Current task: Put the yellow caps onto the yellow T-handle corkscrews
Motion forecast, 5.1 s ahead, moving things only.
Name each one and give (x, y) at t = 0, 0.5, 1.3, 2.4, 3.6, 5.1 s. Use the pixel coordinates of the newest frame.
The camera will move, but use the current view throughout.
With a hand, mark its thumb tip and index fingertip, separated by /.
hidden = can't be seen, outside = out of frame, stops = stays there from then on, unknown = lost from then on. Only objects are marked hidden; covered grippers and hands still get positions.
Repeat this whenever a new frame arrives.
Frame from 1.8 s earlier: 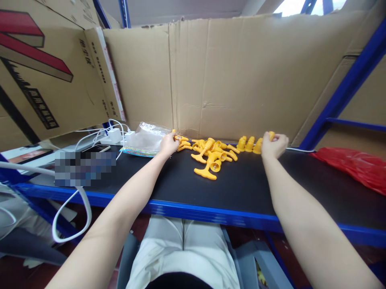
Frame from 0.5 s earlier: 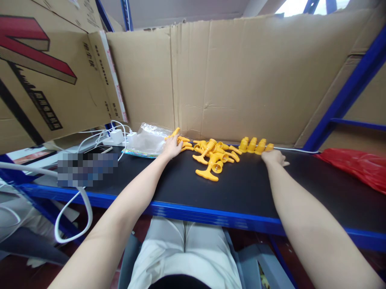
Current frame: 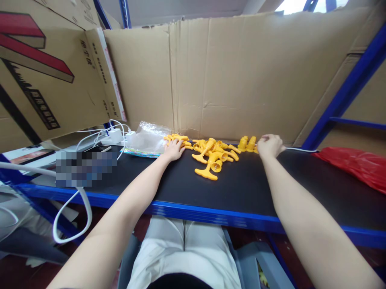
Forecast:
yellow T-handle corkscrew: hidden hidden hidden (202, 125) (190, 135) (192, 141)
yellow plastic cap: hidden hidden hidden (208, 132) (209, 140) (207, 143)
left hand: (185, 148)/(184, 143) (185, 150)/(186, 145) (190, 151)/(199, 147) (200, 141)/(211, 128) (189, 140)/(193, 132) (190, 145)/(192, 139)
right hand: (265, 140)/(261, 138) (234, 135)/(229, 134) (219, 143)/(216, 146) (211, 128)/(202, 133) (204, 141)/(205, 142) (208, 145)/(207, 142)

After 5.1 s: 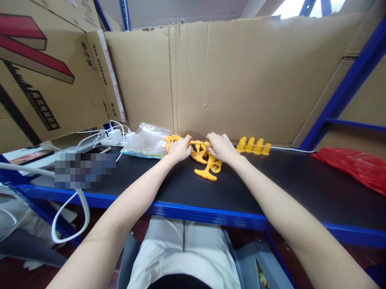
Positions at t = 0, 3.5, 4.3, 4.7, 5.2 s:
yellow T-handle corkscrew: (191, 142) (183, 144) hidden hidden hidden
yellow plastic cap: (206, 144) hidden hidden hidden (239, 145)
yellow T-handle corkscrew: hidden (231, 149) (228, 147) (229, 137) (192, 139)
yellow plastic cap: hidden hidden (222, 146) (226, 127) (210, 136)
left hand: (189, 145)/(192, 140) (189, 153)/(192, 150) (190, 148)/(192, 149) (195, 146)/(199, 132) (194, 143)/(195, 138)

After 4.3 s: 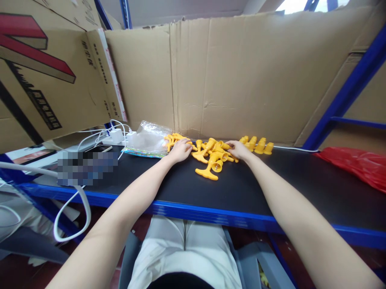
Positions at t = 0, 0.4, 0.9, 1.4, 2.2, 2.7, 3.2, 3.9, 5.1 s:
yellow T-handle corkscrew: (229, 146) (231, 136) (193, 138) (188, 138) (192, 143) (184, 138) (179, 138) (182, 139) hidden
yellow plastic cap: (223, 145) (228, 126) (211, 135) (208, 138) (208, 145) (233, 144) (253, 143) (254, 148) (254, 149)
left hand: (191, 147)/(193, 148) (197, 145)/(200, 131) (195, 142)/(196, 137) (191, 142)/(191, 138) (194, 147)/(195, 141) (183, 142)/(183, 142) (186, 144)/(183, 136) (184, 144)/(186, 141) (188, 151)/(190, 148)
right hand: (229, 150)/(223, 145) (227, 134)/(224, 127) (202, 137)/(205, 137) (210, 142)/(207, 136) (207, 146)/(206, 143) (229, 135)/(226, 133) (258, 141)/(258, 140) (260, 142)/(260, 142) (215, 150)/(205, 144)

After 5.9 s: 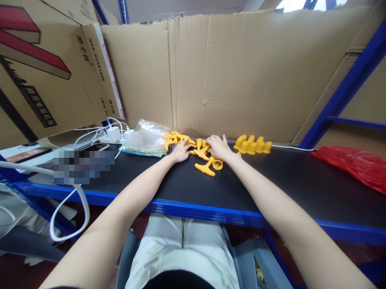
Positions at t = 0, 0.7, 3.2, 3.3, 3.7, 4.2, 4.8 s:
yellow T-handle corkscrew: (200, 153) (193, 145) (178, 136) (179, 135) (181, 132) (182, 138) hidden
yellow plastic cap: (208, 145) (206, 145) hidden (261, 150) stops
left hand: (189, 152)/(193, 147) (199, 147)/(196, 137) (184, 140)/(184, 135) (183, 140)/(185, 137) (187, 145)/(186, 135) (188, 146)/(186, 141) (189, 147)/(189, 146)

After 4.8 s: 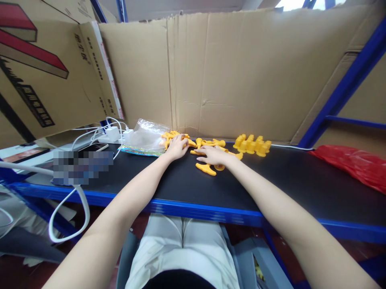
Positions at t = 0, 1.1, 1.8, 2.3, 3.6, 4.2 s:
yellow T-handle corkscrew: (197, 152) (194, 145) (184, 141) (185, 141) (190, 146) (191, 146)
yellow plastic cap: (199, 142) (200, 133) (190, 140) (199, 142) (204, 147) (204, 146)
right hand: (197, 158)/(195, 151) (204, 146)/(194, 147) (200, 146)/(192, 145) (202, 143)/(203, 139) (203, 149)/(205, 148) (203, 148)/(205, 146)

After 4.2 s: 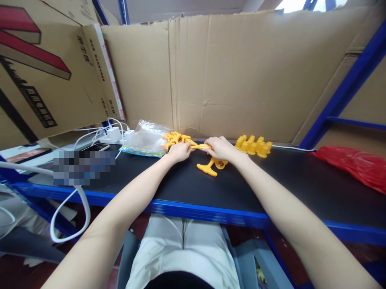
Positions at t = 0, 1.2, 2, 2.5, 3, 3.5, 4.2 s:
yellow T-handle corkscrew: (191, 147) (192, 145) (193, 143) (188, 137) (182, 134) (181, 139) (181, 138)
yellow plastic cap: (204, 147) (206, 145) (207, 141) (219, 132) (213, 141) (212, 142) (225, 133)
left hand: (194, 149)/(191, 148) (195, 149)/(190, 148) (194, 146)/(190, 144) (188, 140)/(186, 138) (187, 141)/(186, 134) (184, 149)/(188, 141) (186, 146)/(186, 140)
right hand: (204, 149)/(205, 147) (209, 147)/(208, 143) (215, 141)/(210, 139) (217, 136)/(220, 135) (211, 144)/(214, 141) (211, 145)/(213, 143) (222, 137)/(223, 134)

